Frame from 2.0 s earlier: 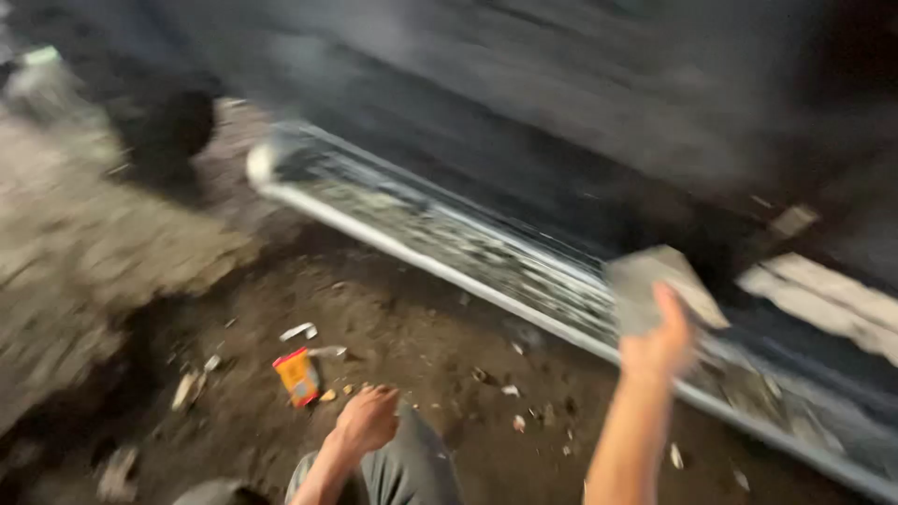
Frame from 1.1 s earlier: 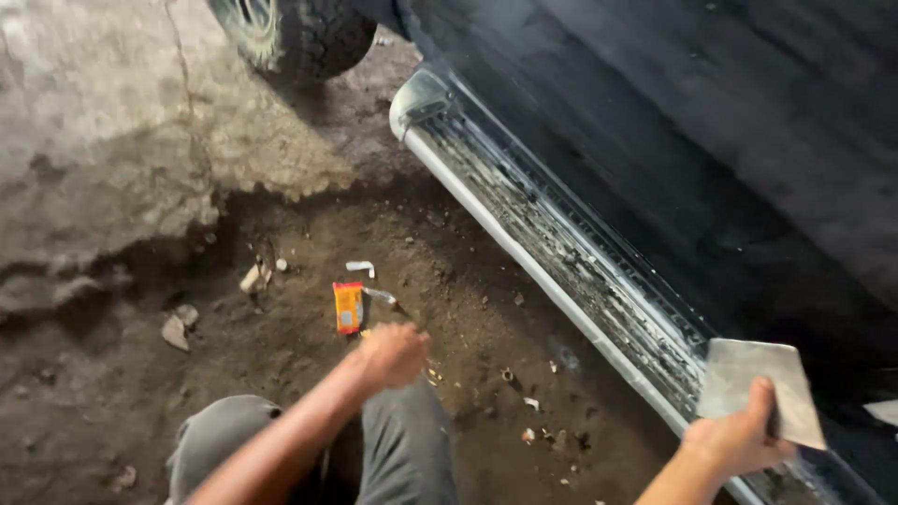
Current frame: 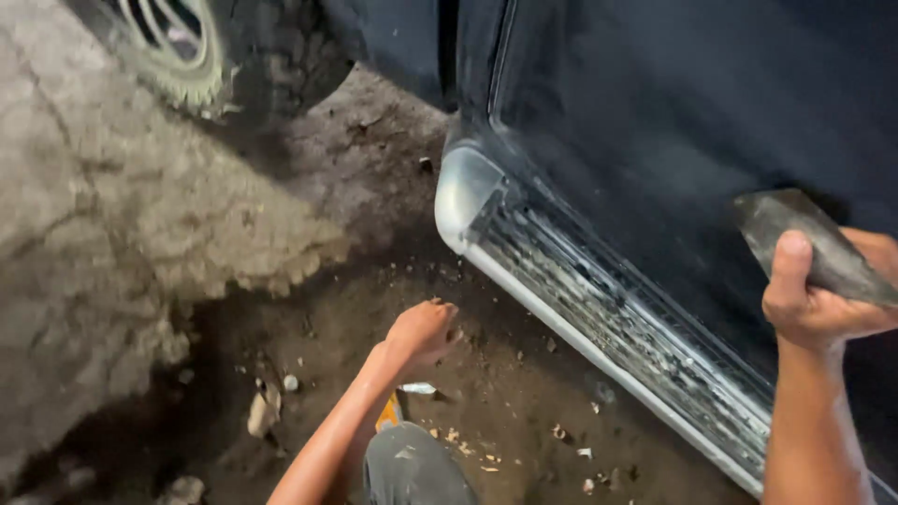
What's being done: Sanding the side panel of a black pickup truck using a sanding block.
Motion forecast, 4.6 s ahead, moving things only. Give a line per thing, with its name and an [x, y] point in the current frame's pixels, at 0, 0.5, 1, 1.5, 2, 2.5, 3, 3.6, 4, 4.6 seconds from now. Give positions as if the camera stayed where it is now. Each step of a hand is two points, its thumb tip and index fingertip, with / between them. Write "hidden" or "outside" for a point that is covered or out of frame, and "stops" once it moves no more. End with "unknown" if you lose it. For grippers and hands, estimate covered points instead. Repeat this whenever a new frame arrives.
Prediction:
gray sandpaper sanding block: [810, 248] [806, 242] [775, 253] [618, 259] [585, 250] [577, 234] [572, 228] [546, 205] [561, 214] [621, 265]
left hand: [458, 335]/[444, 323] [447, 268]/[437, 258] [587, 249]/[537, 191] [579, 296]/[596, 233] [594, 287]/[583, 222] [583, 282]/[581, 216] [591, 280]/[577, 225] [582, 270]/[568, 233] [588, 281]/[573, 218] [579, 299]/[586, 237]
right hand: [791, 248]/[818, 252] [782, 238]/[808, 247] [744, 249]/[757, 257] [615, 265]/[619, 244] [593, 260]/[596, 229] [584, 251]/[585, 219] [578, 240]/[579, 213] [563, 218]/[562, 197] [569, 223]/[569, 197] [607, 269]/[608, 272]

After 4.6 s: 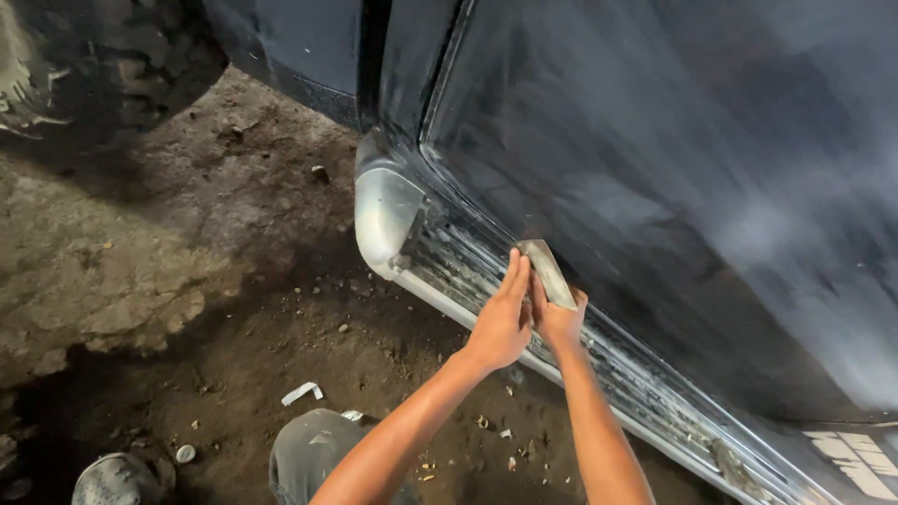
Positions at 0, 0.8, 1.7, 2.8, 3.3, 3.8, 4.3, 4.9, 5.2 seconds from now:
gray sandpaper sanding block: [549, 274] [552, 275] [545, 276] [529, 286] [548, 285] [551, 287] [555, 289] [531, 265] [532, 261]
left hand: [520, 312]/[520, 254] [526, 313]/[518, 252] [522, 308]/[511, 251] [491, 275]/[491, 271] [541, 310]/[523, 269] [549, 316]/[524, 265] [552, 317]/[524, 269] [530, 291]/[497, 245] [532, 287]/[496, 242]
right hand: [534, 277]/[535, 279] [534, 270]/[535, 269] [522, 275]/[526, 284] [510, 336]/[554, 291] [533, 285]/[535, 275] [532, 288]/[538, 280] [537, 286]/[538, 288] [513, 268]/[512, 271] [511, 264]/[511, 268]

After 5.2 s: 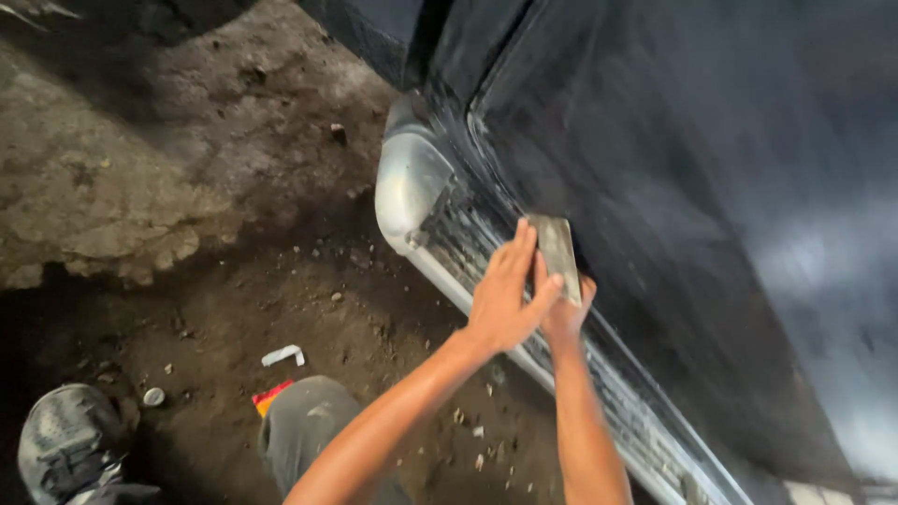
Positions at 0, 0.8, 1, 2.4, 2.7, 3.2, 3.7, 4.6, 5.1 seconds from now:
gray sandpaper sanding block: [557, 257] [551, 258] [550, 260] [555, 254] [546, 244] [556, 248] [561, 246] [541, 233] [552, 247]
left hand: [556, 282]/[525, 229] [558, 287]/[525, 232] [552, 288]/[521, 232] [552, 283]/[528, 226] [553, 279]/[524, 219] [555, 281]/[526, 224] [566, 291]/[528, 228] [553, 277]/[512, 216] [560, 278]/[520, 222]
right hand: [532, 257]/[531, 262] [536, 265]/[533, 271] [535, 267]/[534, 274] [533, 254]/[535, 256] [530, 253]/[538, 237] [532, 251]/[532, 250] [534, 262]/[545, 253] [527, 263]/[536, 244] [547, 262]/[546, 246]

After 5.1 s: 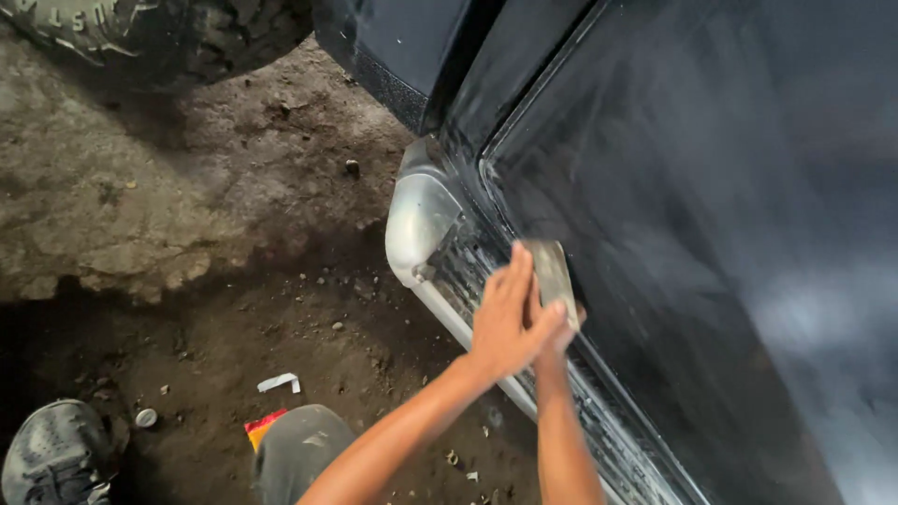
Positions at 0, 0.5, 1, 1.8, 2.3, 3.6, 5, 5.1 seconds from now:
gray sandpaper sanding block: [553, 281] [563, 296] [541, 259] [544, 273] [524, 244] [501, 237] [512, 242] [521, 255]
left hand: [560, 312]/[522, 255] [567, 326]/[525, 261] [552, 295]/[507, 239] [544, 297]/[504, 239] [539, 280]/[495, 225] [498, 253]/[507, 227] [515, 271]/[507, 239] [528, 280]/[518, 248]
right hand: [547, 294]/[547, 279] [543, 287]/[542, 285] [530, 274]/[533, 286] [518, 259]/[518, 263] [522, 256]/[523, 262] [510, 246]/[511, 223] [522, 259]/[521, 239] [530, 264]/[527, 240]

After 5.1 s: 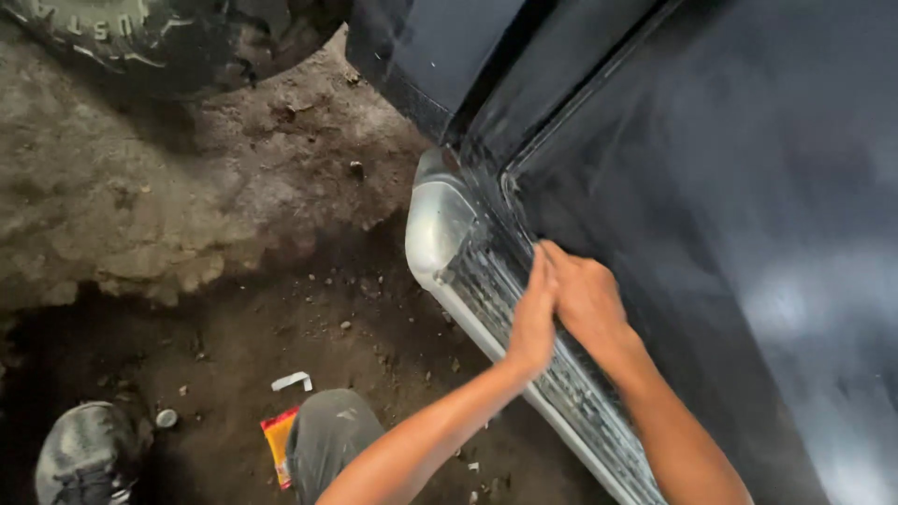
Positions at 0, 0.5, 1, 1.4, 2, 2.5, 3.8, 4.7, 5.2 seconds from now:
gray sandpaper sanding block: [540, 252] [538, 245] [549, 250] [557, 266] [566, 271] [563, 273] [524, 238] [725, 335] [738, 343]
left hand: [549, 276]/[535, 246] [540, 263]/[535, 241] [551, 273]/[543, 250] [560, 282]/[547, 257] [570, 286]/[557, 263] [564, 288]/[552, 262] [532, 255]/[526, 233] [610, 311]/[557, 266] [590, 255]/[531, 222]
right hand: [549, 262]/[545, 238] [540, 252]/[542, 246] [545, 264]/[544, 252] [554, 266]/[554, 262] [565, 276]/[562, 258] [560, 279]/[557, 258] [537, 248]/[535, 238] [727, 327]/[740, 323] [740, 330]/[749, 327]

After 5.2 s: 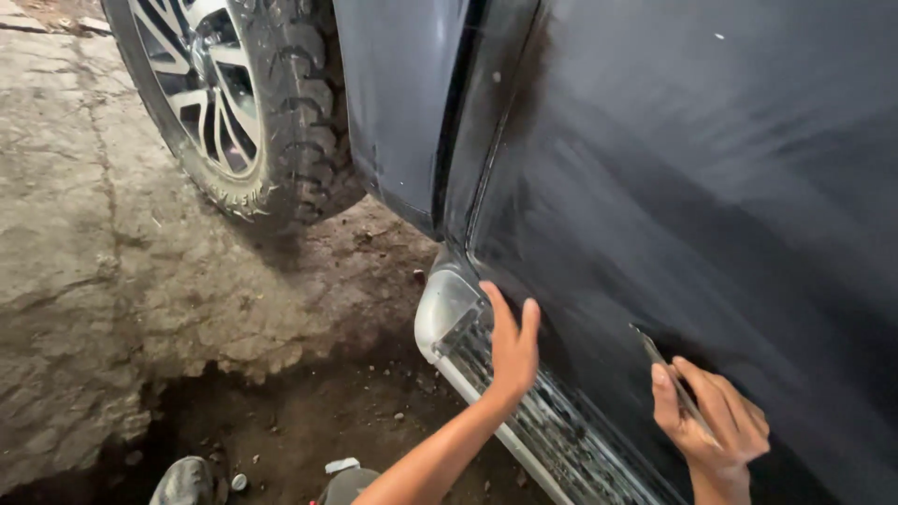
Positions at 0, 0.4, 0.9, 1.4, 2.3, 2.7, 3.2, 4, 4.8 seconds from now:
gray sandpaper sanding block: [671, 379] [687, 365] outside outside outside outside outside hidden hidden
left hand: [528, 305]/[484, 284] [408, 320]/[446, 321] [373, 264]/[396, 261] [544, 199]/[490, 183] outside unknown
right hand: [665, 363]/[683, 362] [664, 350]/[678, 357] outside outside outside outside outside unknown

